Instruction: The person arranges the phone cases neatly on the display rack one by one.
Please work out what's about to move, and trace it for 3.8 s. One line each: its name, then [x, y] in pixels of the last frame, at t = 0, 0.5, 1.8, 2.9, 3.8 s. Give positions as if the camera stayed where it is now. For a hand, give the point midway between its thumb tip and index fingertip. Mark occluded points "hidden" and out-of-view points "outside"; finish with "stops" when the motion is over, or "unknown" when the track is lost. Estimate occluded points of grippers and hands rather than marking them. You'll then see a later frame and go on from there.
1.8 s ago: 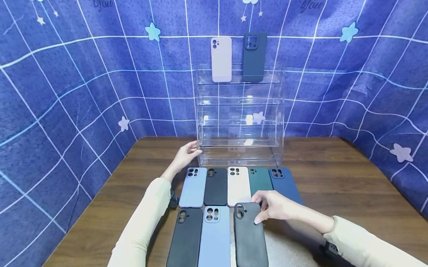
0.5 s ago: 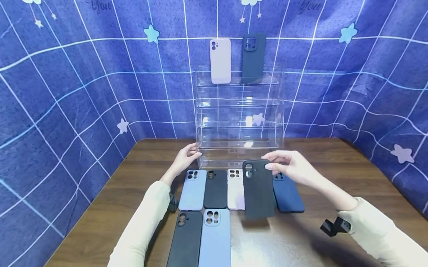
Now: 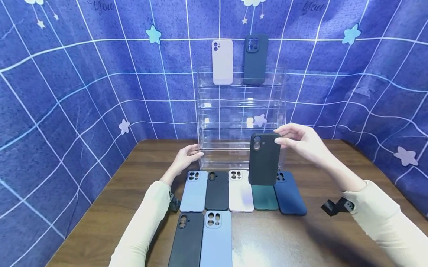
black phone case: [264, 159] [266, 137] [266, 87] [261, 81] [257, 83]
right hand: [270, 136] [274, 114] [276, 67] [269, 63] [272, 76]

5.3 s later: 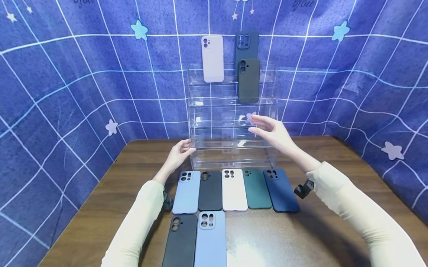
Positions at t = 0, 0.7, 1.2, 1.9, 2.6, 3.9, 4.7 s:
light blue phone case: [211, 242] [211, 242] [211, 242] [211, 242] [211, 242] [213, 247] [218, 247]
right hand: [246, 122] [231, 155] [221, 172] [207, 203] [211, 221] [216, 230] [219, 229]

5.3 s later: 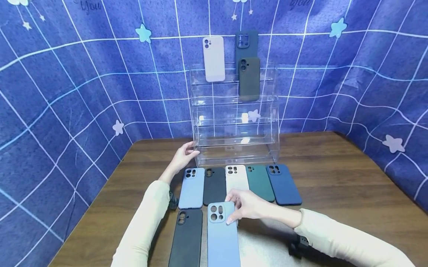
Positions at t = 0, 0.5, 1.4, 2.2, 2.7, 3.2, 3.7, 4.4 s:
light blue phone case: [223, 235] [225, 228] [230, 203] [237, 164] [236, 137] [235, 113] [231, 94] [226, 75]
right hand: [223, 214] [221, 198] [228, 176] [240, 139] [240, 113] [241, 90] [238, 73] [232, 56]

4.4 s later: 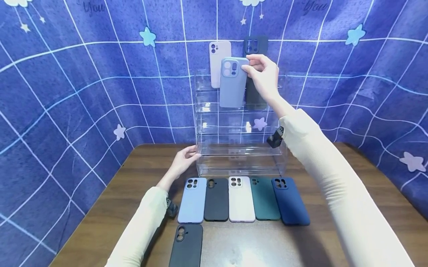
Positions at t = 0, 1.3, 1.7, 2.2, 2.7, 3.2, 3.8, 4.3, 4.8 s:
light blue phone case: [233, 82] [223, 87] stops
right hand: [240, 62] [230, 70] [229, 81] [230, 86] [234, 89] [245, 98] [265, 107] [278, 125] [282, 140]

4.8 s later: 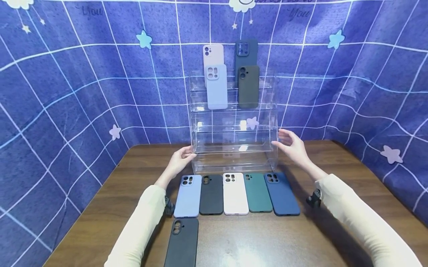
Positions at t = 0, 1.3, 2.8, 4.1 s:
left hand: [189, 150] [189, 151] [180, 203] [174, 224]
right hand: [273, 136] [269, 148] stops

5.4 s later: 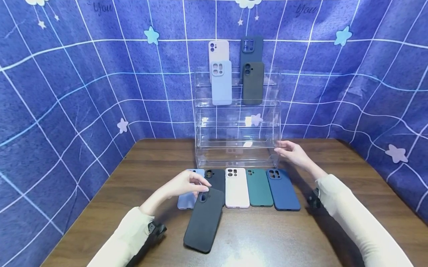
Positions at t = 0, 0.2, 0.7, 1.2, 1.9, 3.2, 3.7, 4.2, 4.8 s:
black phone case: [205, 220] [211, 213] [221, 191] [229, 169] [236, 128] [242, 95] [249, 104] stops
left hand: [204, 189] [208, 183] [213, 164] [218, 143] [222, 104] [228, 79] [238, 87] [237, 94] [222, 99]

